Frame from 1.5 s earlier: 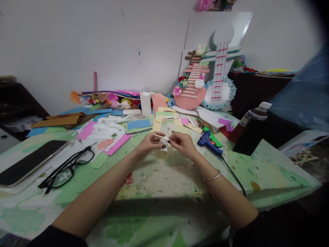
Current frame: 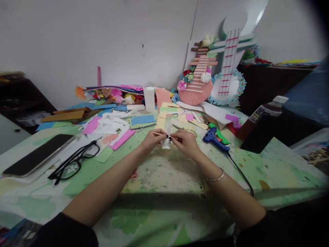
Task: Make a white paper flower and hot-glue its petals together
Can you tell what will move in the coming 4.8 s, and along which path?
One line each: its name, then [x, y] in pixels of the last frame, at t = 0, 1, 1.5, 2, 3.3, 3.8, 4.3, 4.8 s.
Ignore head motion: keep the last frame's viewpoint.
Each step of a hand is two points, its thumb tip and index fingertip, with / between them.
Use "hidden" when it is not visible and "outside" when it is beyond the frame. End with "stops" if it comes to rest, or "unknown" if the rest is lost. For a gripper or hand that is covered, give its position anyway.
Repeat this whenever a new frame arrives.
white crepe paper petal strip: [167, 142] [167, 142] [167, 142] [167, 142] [164, 140] [164, 141] [163, 140] [164, 135]
right hand: [172, 137]/[168, 137] [172, 137]/[167, 137] [171, 137]/[167, 137] [171, 137]/[167, 137] [172, 136]/[167, 135] [170, 137]/[166, 136] [172, 136]/[166, 134] [177, 134]/[171, 127]

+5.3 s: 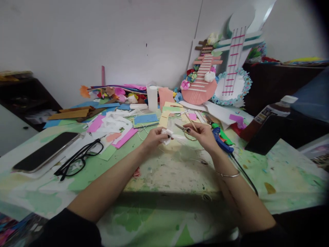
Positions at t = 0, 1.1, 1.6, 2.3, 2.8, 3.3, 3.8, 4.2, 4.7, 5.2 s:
white crepe paper petal strip: [171, 137] [176, 142] [178, 145] [176, 144] [171, 142] [172, 142] [173, 142] [169, 147] [169, 150] [169, 150]
thin wooden stick: [185, 130] [185, 131] [182, 135] [180, 134] [178, 135] [180, 131] [180, 130] [176, 135] [174, 138] [172, 138]
left hand: [170, 138]/[171, 134] [176, 144]/[175, 136] [176, 145]/[173, 136] [176, 147]/[172, 140] [172, 144]/[173, 142] [172, 146]/[174, 140] [174, 145]/[174, 140] [173, 136]/[169, 133] [173, 142]/[172, 134] [172, 143]/[174, 139]
right hand: [186, 129]/[184, 128] [178, 135]/[186, 137] [177, 141]/[180, 140] [176, 140]/[183, 142] [176, 138]/[182, 140] [181, 132]/[179, 137] [185, 134]/[176, 130] [181, 138]/[170, 133] [179, 140]/[171, 141] [177, 140]/[169, 136]

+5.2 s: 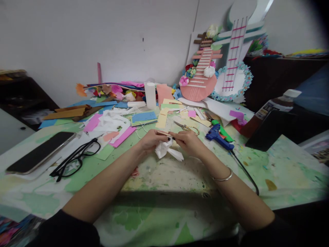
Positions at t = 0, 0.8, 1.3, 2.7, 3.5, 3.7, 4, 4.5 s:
thin wooden stick: [171, 136] [168, 134] [172, 135] [177, 133] [178, 132] [178, 133] [181, 134] [187, 135]
left hand: [171, 141]/[173, 137] [171, 137]/[170, 140] [173, 134]/[170, 139] [171, 134]/[170, 132] [172, 135]/[171, 132] [172, 136]/[172, 131] [172, 132]/[171, 133] [171, 131]/[171, 132]
right hand: [176, 138]/[168, 134] [176, 139]/[167, 133] [176, 137]/[173, 135] [183, 134]/[179, 137] [186, 135]/[172, 128] [186, 135]/[171, 129] stops

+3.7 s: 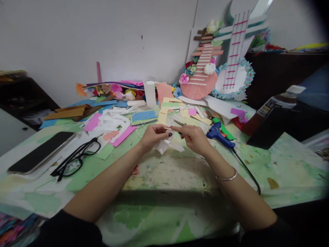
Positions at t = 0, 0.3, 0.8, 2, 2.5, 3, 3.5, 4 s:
thin wooden stick: [178, 132] [181, 132] [187, 134] [189, 134] [189, 134] [190, 134] [190, 135] [185, 136]
right hand: [186, 134]/[171, 128] [186, 135]/[170, 129] [187, 134]/[170, 130] [177, 132]/[180, 139] [176, 132]/[180, 138] [176, 132]/[179, 136] [175, 134]/[180, 137] [176, 134]/[175, 135]

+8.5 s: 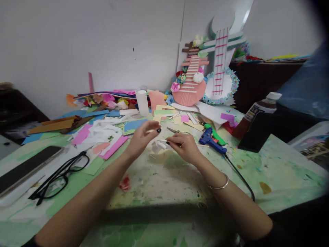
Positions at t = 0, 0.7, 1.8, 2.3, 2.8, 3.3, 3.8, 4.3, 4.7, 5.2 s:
left hand: [160, 131]/[159, 125] [165, 144]/[164, 142] unknown

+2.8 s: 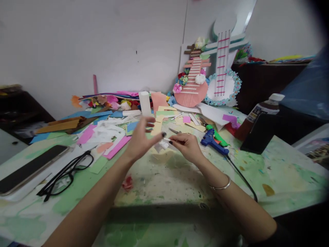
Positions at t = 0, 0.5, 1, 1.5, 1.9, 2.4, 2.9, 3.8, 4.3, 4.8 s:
left hand: [163, 134]/[157, 121] [169, 147]/[170, 143] [169, 148]/[168, 142] [168, 144]/[166, 139] [168, 145]/[166, 142] [169, 144]/[163, 140] [169, 142]/[158, 135] [168, 144]/[161, 135] [167, 144]/[162, 136] [168, 143]/[167, 136]

